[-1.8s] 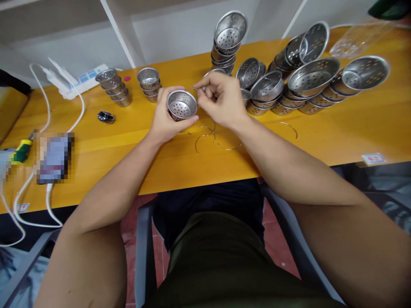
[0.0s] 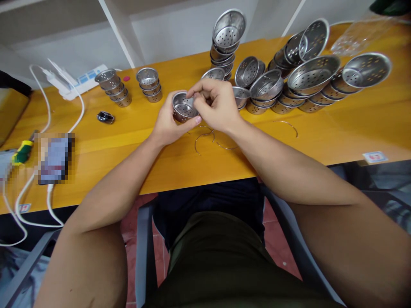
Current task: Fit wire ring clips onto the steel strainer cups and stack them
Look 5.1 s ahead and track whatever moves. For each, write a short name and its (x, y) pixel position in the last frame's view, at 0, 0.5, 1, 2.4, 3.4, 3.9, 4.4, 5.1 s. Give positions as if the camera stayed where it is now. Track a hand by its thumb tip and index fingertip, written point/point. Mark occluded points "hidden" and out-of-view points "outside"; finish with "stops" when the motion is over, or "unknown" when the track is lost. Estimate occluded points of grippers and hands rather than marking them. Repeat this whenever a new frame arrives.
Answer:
perforated steel strainer cup: (184, 106) (178, 103) (177, 102) (178, 95) (242, 79) (241, 83) (240, 88) (240, 88)
thin wire ring clip: (189, 98) (185, 106) (183, 105) hidden hidden hidden hidden hidden
thin wire ring clip: hidden hidden hidden hidden (224, 124) (224, 124) (204, 125) (201, 84)
left hand: (196, 126)/(187, 94) (188, 124)/(182, 93) (189, 118)/(179, 93) unknown
right hand: (179, 97)/(188, 101) (184, 114)/(188, 109) (177, 112)/(185, 109) (174, 116)/(174, 96) (233, 82)/(243, 93) (217, 114)/(214, 115) (209, 135)/(212, 133) (190, 83)/(190, 88)

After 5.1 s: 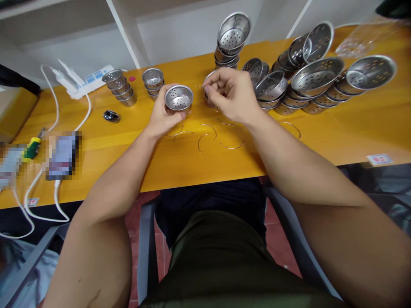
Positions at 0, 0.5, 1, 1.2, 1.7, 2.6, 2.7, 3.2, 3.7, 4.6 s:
perforated steel strainer cup: (179, 98) (190, 108) (190, 109) (190, 111) (184, 109) (184, 107) (182, 105) (182, 106) (183, 105) (191, 87)
perforated steel strainer cup: (154, 89) (154, 89) (154, 89) (154, 89) (154, 89) (154, 89) (154, 89) (154, 89) (154, 89) (159, 97)
thin wire ring clip: (205, 84) (197, 96) (196, 97) (193, 102) (191, 111) (191, 105) hidden hidden hidden hidden
left hand: (188, 116)/(177, 89) (201, 127)/(190, 99) (200, 133)/(191, 100) (203, 130)/(192, 102) (198, 126)/(190, 103) (201, 120)/(187, 98) (200, 115)/(184, 95) (198, 123)/(183, 98) (190, 117)/(176, 93) (170, 100)/(151, 79)
right hand: (195, 84)/(194, 88) (187, 95)/(189, 98) (188, 99)/(193, 101) (186, 104)/(191, 103) (193, 111)/(198, 106) (188, 108)/(193, 102) (191, 103)/(192, 100) (182, 123)/(182, 114) (186, 126)/(181, 125) (185, 123)/(184, 120)

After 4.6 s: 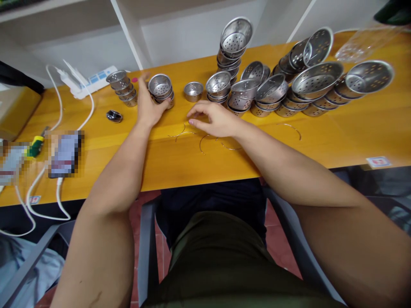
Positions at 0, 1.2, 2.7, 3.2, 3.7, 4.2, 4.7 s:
perforated steel strainer cup: (160, 86) (198, 100) (196, 110) (196, 110) hidden hidden hidden
perforated steel strainer cup: (162, 98) (158, 95) (185, 97) (182, 101) (190, 108) (193, 109) (188, 110)
thin wire ring clip: (209, 127) hidden (210, 130) (209, 119) (200, 96) (198, 98) (197, 112)
left hand: (172, 101)/(154, 80) (171, 105)/(159, 88) (194, 118)/(179, 83) (192, 118)/(177, 84) (201, 127)/(191, 97) (205, 135)/(195, 97) (197, 128)/(193, 103)
right hand: (187, 123)/(186, 120) (188, 120)/(189, 86) (219, 131)/(215, 129) (211, 125)/(210, 126) (187, 99)/(193, 102) (189, 102)/(191, 97) (196, 118)/(199, 114)

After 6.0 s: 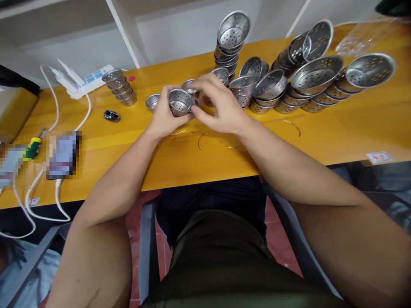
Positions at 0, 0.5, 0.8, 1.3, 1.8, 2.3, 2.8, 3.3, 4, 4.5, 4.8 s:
perforated steel strainer cup: hidden hidden hidden (187, 107) (192, 114) (192, 112) (175, 97) (174, 97) (174, 97) (172, 92) (168, 92)
perforated steel strainer cup: (180, 102) (179, 99) (181, 102) (156, 87) (173, 96) (168, 90) stops
thin wire ring clip: hidden hidden hidden hidden hidden hidden hidden (191, 137) (191, 120) (193, 119) (194, 102)
left hand: (194, 116)/(178, 90) (193, 121)/(177, 87) (194, 120)/(178, 89) (170, 94)/(147, 76) (185, 105)/(168, 91) (169, 93)/(158, 84) (185, 112)/(172, 86) (185, 112)/(170, 88) (186, 113)/(170, 86) (183, 109)/(166, 80) (180, 108)/(168, 76)
right hand: (184, 114)/(180, 94) (180, 121)/(177, 99) (178, 123)/(176, 113) (195, 122)/(187, 117) (196, 125)/(195, 127) (195, 119)/(196, 122) (190, 116)/(181, 111) (199, 131)/(195, 134) (202, 127)/(197, 130) (202, 126)/(197, 126) (194, 105)/(189, 100)

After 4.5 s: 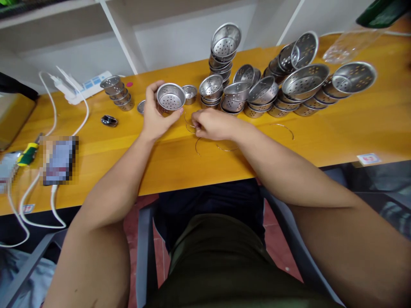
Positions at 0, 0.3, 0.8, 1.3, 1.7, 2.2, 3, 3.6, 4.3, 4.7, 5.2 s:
perforated steel strainer cup: (170, 98) (167, 97) (175, 104) (180, 109) (182, 111) (183, 111) (187, 115) (182, 113) (182, 112) (179, 108) (177, 112)
thin wire ring clip: (191, 123) (192, 107) (197, 85) (198, 105) (198, 87) (191, 99) (189, 106) (187, 116) (186, 116) hidden hidden
left hand: (181, 113)/(164, 85) (178, 113)/(166, 82) (185, 125)/(175, 93) (188, 130)/(181, 99) (189, 131)/(183, 98) (193, 132)/(184, 101) (199, 132)/(189, 104) (195, 129)/(184, 103) (193, 129)/(184, 103) (191, 123)/(180, 96) (188, 127)/(174, 107)
right hand: (199, 130)/(195, 130) (191, 109)/(187, 105) (198, 83)/(194, 82) (188, 101)/(189, 104) (195, 88)/(194, 91) (186, 103)/(187, 102) (185, 104)/(187, 107) (186, 123)/(191, 117) (188, 124)/(192, 118) (185, 114)/(187, 106) (181, 126)/(182, 114)

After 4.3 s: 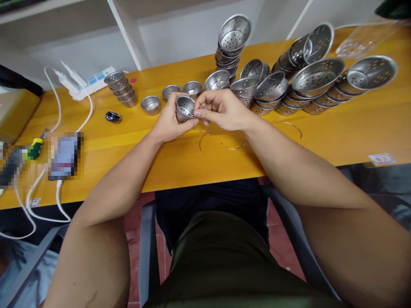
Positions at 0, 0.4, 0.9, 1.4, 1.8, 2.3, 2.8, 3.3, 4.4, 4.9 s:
perforated steel strainer cup: (186, 109) (184, 104) (181, 109) (175, 108) (175, 112) (179, 113) (185, 106) (189, 102) (197, 100) (197, 100)
perforated steel strainer cup: (151, 105) (151, 105) (151, 105) (156, 97) (159, 90) (163, 83) (165, 88) (168, 98) (172, 95) (181, 99)
left hand: (197, 126)/(188, 99) (195, 120)/(184, 92) (192, 124)/(178, 104) (180, 104)/(167, 95) (162, 108)/(171, 100) (166, 102)/(167, 96) (171, 106)/(160, 81) (175, 109)/(165, 95) (187, 111)/(170, 80) (195, 114)/(179, 88)
right hand: (193, 120)/(196, 114) (190, 111)/(191, 102) (185, 122)/(186, 111) (191, 119)/(191, 118) (193, 118)/(191, 119) (185, 133)/(176, 124) (190, 128)/(183, 111) (187, 127)/(179, 114) (209, 134)/(207, 136) (205, 137)/(207, 137)

